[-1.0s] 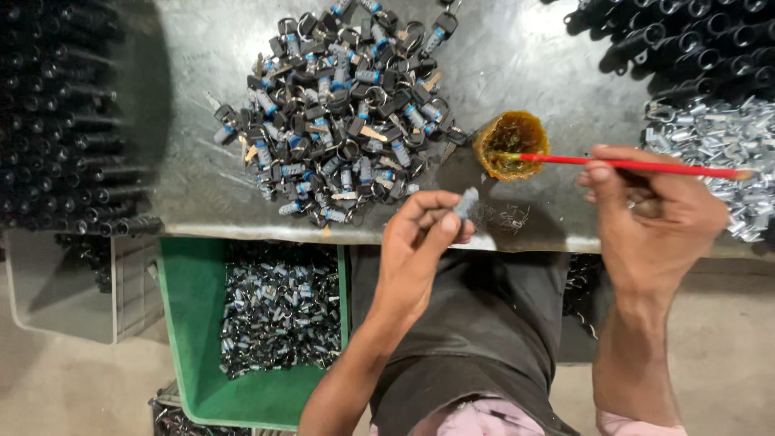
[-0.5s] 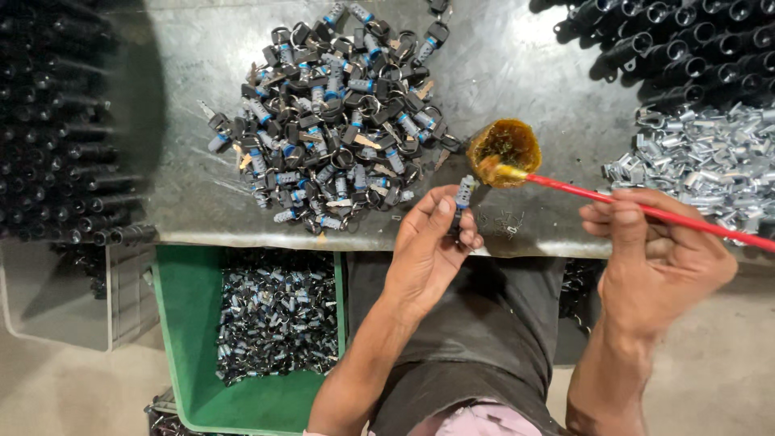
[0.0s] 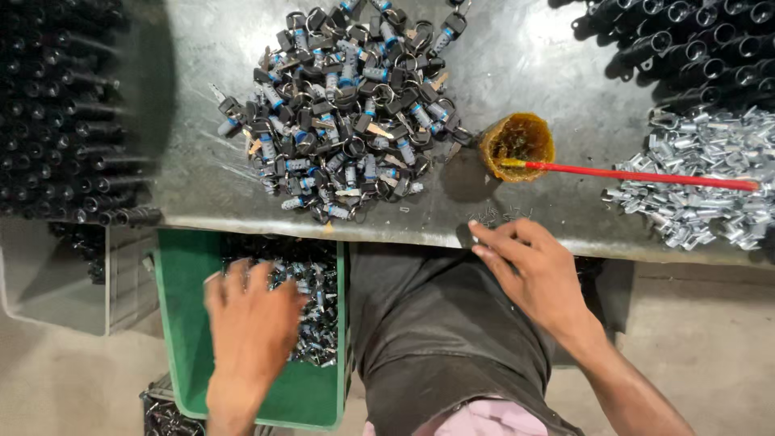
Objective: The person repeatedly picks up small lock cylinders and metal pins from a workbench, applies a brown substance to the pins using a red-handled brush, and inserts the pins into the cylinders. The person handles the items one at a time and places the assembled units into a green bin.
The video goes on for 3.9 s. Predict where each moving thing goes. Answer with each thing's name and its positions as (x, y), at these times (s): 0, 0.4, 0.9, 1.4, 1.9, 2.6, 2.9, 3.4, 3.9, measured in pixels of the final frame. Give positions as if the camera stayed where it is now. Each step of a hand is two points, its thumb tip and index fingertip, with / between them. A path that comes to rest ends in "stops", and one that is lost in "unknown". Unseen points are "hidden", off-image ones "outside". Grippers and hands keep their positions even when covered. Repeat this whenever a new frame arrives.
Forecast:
grey and blue lock cylinder with key: hidden hidden (375, 198) (418, 221) (421, 250) (428, 264) (441, 231) (443, 248) (451, 251)
left hand: (307, 296)/(298, 290) (413, 202)/(415, 192) (373, 193)/(366, 186) (416, 224)/(408, 207) (419, 252)/(424, 239) (440, 272)/(439, 274) (447, 237)/(436, 236) (441, 256)/(452, 243) (442, 262)/(456, 245)
right hand: (477, 254)/(471, 227) (456, 258)/(453, 225) (471, 267)/(472, 259) (434, 239)/(437, 230) (439, 275)/(444, 265) (455, 285)/(458, 276) (464, 264)/(472, 257) (460, 261)/(467, 253) (509, 256)/(538, 207)

